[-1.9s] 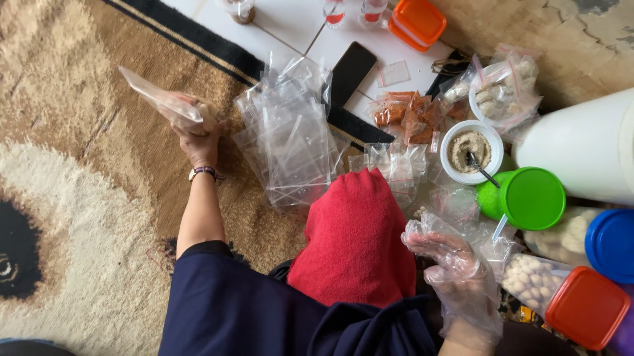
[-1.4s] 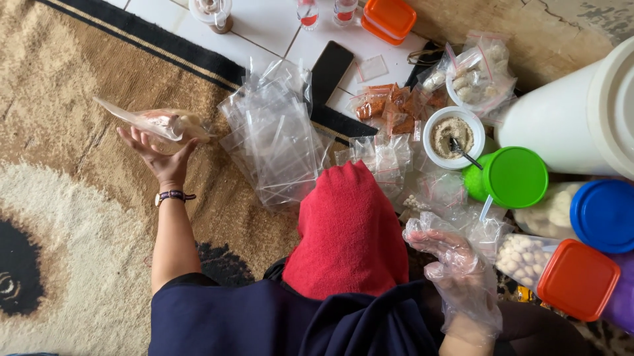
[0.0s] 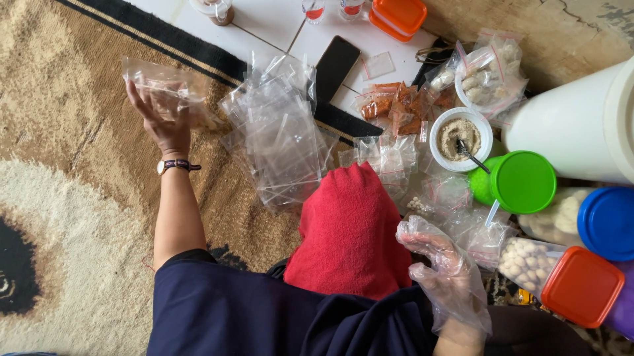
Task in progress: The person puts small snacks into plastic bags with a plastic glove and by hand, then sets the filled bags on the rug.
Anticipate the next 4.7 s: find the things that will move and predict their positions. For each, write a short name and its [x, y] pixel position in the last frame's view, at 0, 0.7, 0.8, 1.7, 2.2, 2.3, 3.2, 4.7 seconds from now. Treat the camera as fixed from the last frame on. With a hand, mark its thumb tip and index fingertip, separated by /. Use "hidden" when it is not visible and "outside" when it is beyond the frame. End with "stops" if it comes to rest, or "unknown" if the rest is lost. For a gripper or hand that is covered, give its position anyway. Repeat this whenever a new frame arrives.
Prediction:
clear plastic bag filled with snacks: [166, 94] [154, 100] [148, 99] [231, 122] [158, 105] [160, 105] [241, 138] [179, 134]
left hand: [184, 95]/[128, 84] [181, 101]/[119, 100] [181, 99]/[115, 94] [255, 141]/[209, 105] [200, 112]/[125, 105] [209, 118]/[140, 112] [270, 152]/[220, 122] [216, 132]/[165, 129]
right hand: [414, 267]/[411, 238] [406, 265]/[402, 236] [402, 263]/[398, 233] [339, 171]/[352, 132] [355, 207]/[365, 173] [357, 209]/[371, 172] [304, 216]/[326, 169] [381, 195]/[401, 159]

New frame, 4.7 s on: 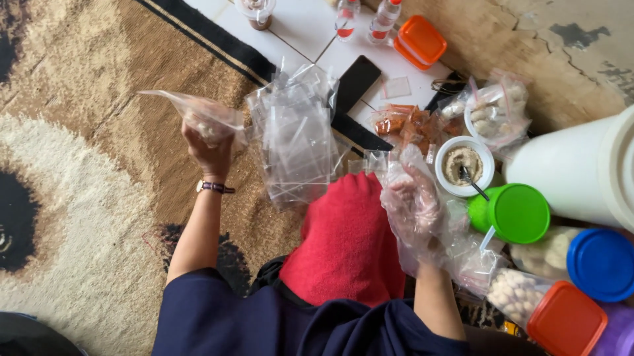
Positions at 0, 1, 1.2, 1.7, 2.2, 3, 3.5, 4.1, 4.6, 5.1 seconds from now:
clear plastic bag filled with snacks: [205, 119] [179, 100] [176, 101] [178, 135] [232, 117] stops
left hand: [237, 124]/[192, 112] [219, 115]/[158, 105] [208, 120]/[139, 113] [160, 140]/[120, 146] [244, 153]/[211, 150] [372, 255]/[361, 206] [361, 298]/[375, 253] [374, 218]/[380, 191] stops
right hand: [387, 197]/[410, 166] [408, 241]/[415, 225] [409, 244]/[415, 227] [411, 252]/[417, 234] [454, 288]/[462, 272] [500, 306]/[493, 288] [492, 303]/[487, 285] [492, 304]/[489, 286] [496, 306]/[494, 288] [496, 305]/[495, 288]

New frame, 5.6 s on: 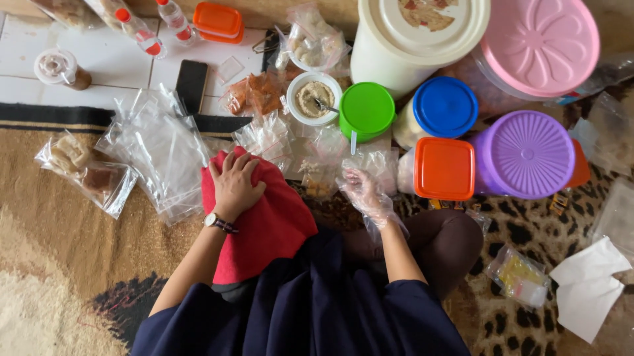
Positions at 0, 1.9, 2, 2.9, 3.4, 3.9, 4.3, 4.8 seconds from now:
left hand: [261, 184]/[258, 162] [319, 209]/[323, 193] [319, 211]/[323, 195] [322, 211]/[325, 196] [320, 211]/[322, 195] [321, 210]/[323, 195] [320, 210]/[324, 195] [292, 185]/[290, 163]
right hand: [340, 187]/[347, 168] outside/[618, 238] outside unknown

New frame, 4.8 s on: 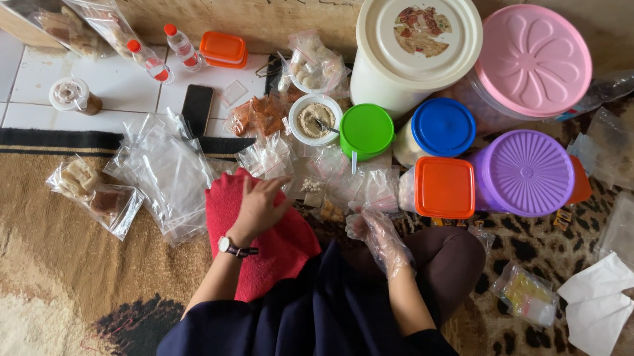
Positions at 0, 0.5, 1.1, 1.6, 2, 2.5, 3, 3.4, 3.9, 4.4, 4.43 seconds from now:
left hand: [294, 203]/[292, 181] [260, 198]/[260, 182] [287, 292]/[286, 256] [245, 294]/[244, 285] [262, 284]/[263, 260] [272, 197]/[262, 183] [263, 197]/[261, 184] [304, 195]/[299, 167] [309, 198]/[313, 191] [341, 218]/[332, 188] [342, 217]/[331, 186]
right hand: [361, 208]/[354, 206] [369, 209]/[362, 205] [371, 209]/[362, 204] [371, 209]/[362, 205] [369, 209]/[362, 205] [363, 208]/[364, 200] [366, 193]/[376, 176] [372, 192]/[375, 194] [366, 199]/[368, 194] [360, 204]/[363, 193] [359, 206]/[362, 194]

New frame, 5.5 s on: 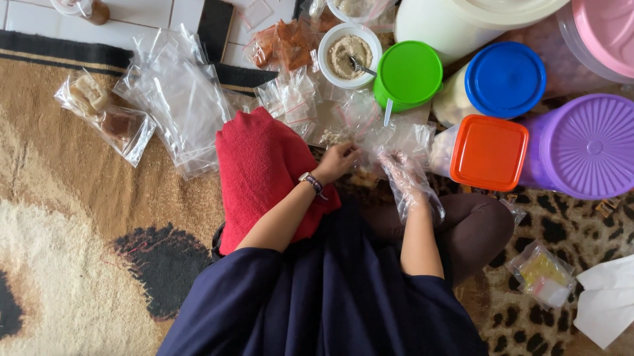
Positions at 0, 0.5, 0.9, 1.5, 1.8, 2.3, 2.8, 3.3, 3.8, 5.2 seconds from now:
left hand: [362, 154]/[362, 152] [346, 128]/[349, 134] [369, 160]/[369, 157] [296, 105]/[292, 88] [298, 104]/[291, 89] [296, 101]/[289, 85] [298, 102]/[291, 86] [298, 102]/[290, 85] [301, 101]/[292, 85] [324, 139]/[327, 126]
right hand: [388, 152]/[384, 155] [389, 143]/[387, 144] [403, 149]/[407, 146] [416, 147]/[416, 148] [429, 149]/[419, 137] [416, 153]/[428, 139] [399, 173]/[409, 151] [476, 109]/[502, 89] [476, 109]/[498, 90] [380, 182]/[392, 171]

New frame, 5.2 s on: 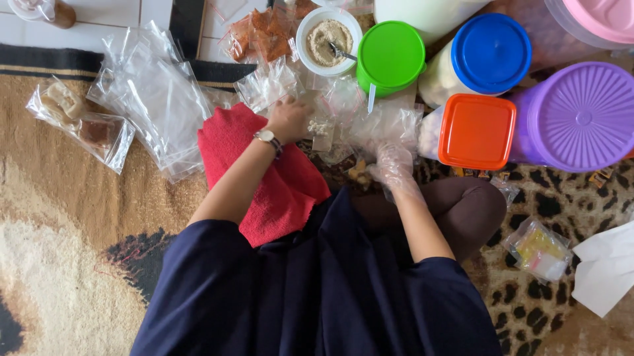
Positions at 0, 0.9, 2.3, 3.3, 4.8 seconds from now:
empty clear plastic bag: hidden hidden hidden [157, 97] [303, 132]
left hand: [309, 129]/[311, 115] [314, 135]/[324, 128] [201, 145]/[175, 128] [207, 117]/[146, 97] [301, 117]/[289, 122]
right hand: [369, 168]/[381, 156] [362, 162]/[362, 142] [346, 146]/[350, 137] [343, 148]/[347, 142] [323, 187]/[337, 161]

